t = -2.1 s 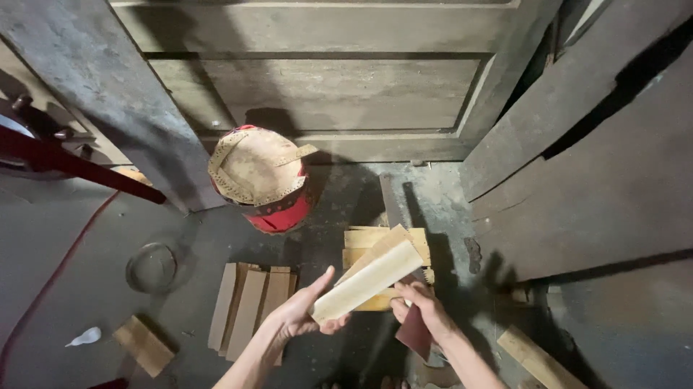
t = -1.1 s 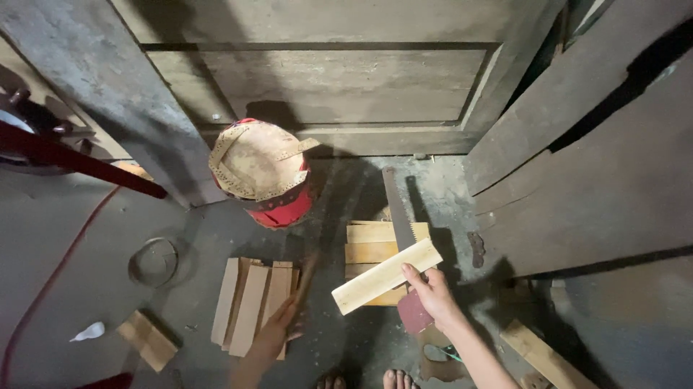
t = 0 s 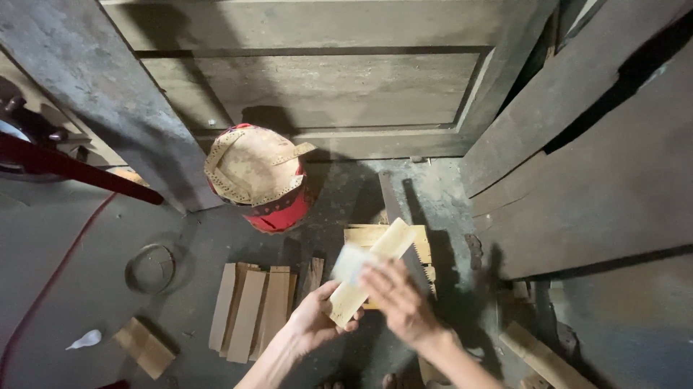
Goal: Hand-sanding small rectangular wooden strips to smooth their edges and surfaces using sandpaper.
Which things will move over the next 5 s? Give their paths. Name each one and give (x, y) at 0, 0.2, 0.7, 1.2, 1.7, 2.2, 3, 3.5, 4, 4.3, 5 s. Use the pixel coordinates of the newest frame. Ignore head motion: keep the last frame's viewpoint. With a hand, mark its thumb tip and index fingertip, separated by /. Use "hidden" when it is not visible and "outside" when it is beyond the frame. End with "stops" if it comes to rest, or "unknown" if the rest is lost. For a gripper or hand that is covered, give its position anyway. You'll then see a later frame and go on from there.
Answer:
pale wooden strip: (370, 272) (360, 274) (355, 271) (362, 274) (355, 279) (358, 276) (351, 272) (354, 278) (238, 298) (219, 312) (219, 312)
piece of sandpaper: (355, 266) (380, 237) (337, 272) (346, 272) (392, 236) (387, 240) (345, 284) (341, 289) (410, 238) (402, 243) (389, 256)
left hand: (339, 284)/(356, 285) (337, 274)/(359, 284) (315, 259)/(351, 281) (321, 260)/(353, 282) (317, 260)/(355, 284) (323, 260)/(356, 282) (350, 301)/(354, 291) (329, 281)/(356, 308) (230, 310)/(226, 316) (300, 315)/(291, 292) (311, 288)/(314, 277)
right hand: (372, 288)/(362, 279) (395, 273)/(377, 253) (368, 296)/(352, 279) (377, 296)/(357, 284) (402, 275)/(387, 252) (393, 280)/(386, 256) (368, 311)/(353, 293) (370, 306)/(352, 295) (428, 265)/(416, 246) (420, 269)/(409, 249) (404, 285)/(393, 264)

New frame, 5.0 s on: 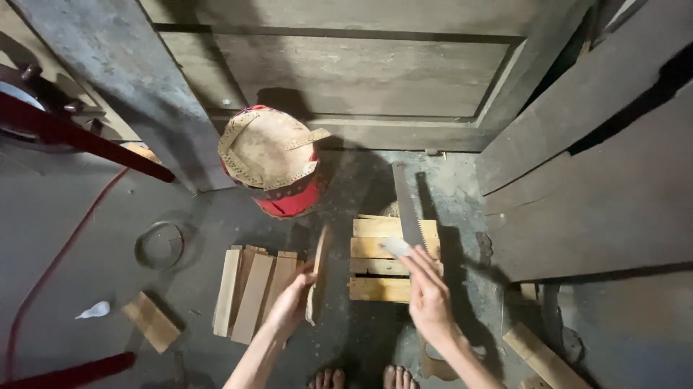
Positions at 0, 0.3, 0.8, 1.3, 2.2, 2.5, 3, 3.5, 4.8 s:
rough brown wooden strip: (317, 274) (354, 276) (366, 278) (373, 282) (358, 270) (354, 271) (358, 271) (360, 265) (360, 273)
piece of sandpaper: (396, 249) (316, 311) (332, 295) (338, 292) (353, 260) (371, 244) (409, 210) (434, 208) (374, 239)
left hand: (316, 275)/(319, 264) (336, 277)/(362, 282) (345, 284)/(364, 285) (349, 284)/(363, 285) (352, 272)/(360, 266) (344, 256)/(362, 254) (341, 252)/(369, 247) (324, 243)/(363, 243) (350, 271)/(367, 269)
right hand: (410, 278)/(401, 257) (346, 333)/(334, 317) (361, 310)/(349, 296) (362, 311)/(355, 296) (380, 285)/(367, 270) (392, 271)/(374, 247) (421, 250)/(409, 225) (440, 243)/(431, 217) (407, 268)/(394, 247)

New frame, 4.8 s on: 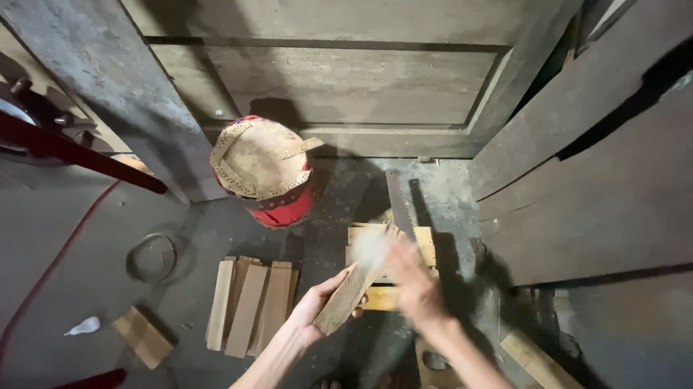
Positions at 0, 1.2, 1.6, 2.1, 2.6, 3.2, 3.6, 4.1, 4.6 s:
rough brown wooden strip: (356, 282) (365, 280) (355, 276) (355, 282) (359, 283) (314, 300) (251, 305) stops
piece of sandpaper: (370, 247) (436, 227) (378, 233) (395, 228) (407, 237) (411, 255) (350, 302) (315, 345) (152, 345)
left hand: (347, 280)/(364, 277) (359, 270)/(377, 263) (358, 271)/(358, 271) (356, 269)/(368, 261) (356, 275)/(369, 264) (306, 294)/(307, 275) (234, 320)/(205, 298) (329, 352)/(333, 358) (164, 368)/(162, 363)
right hand: (404, 275)/(390, 254) (442, 261)/(448, 236) (402, 274)/(391, 241) (418, 271)/(398, 245) (413, 261)/(402, 235) (422, 283)/(412, 264) (386, 322)/(358, 306) (336, 381)/(324, 361) (343, 380)/(333, 373)

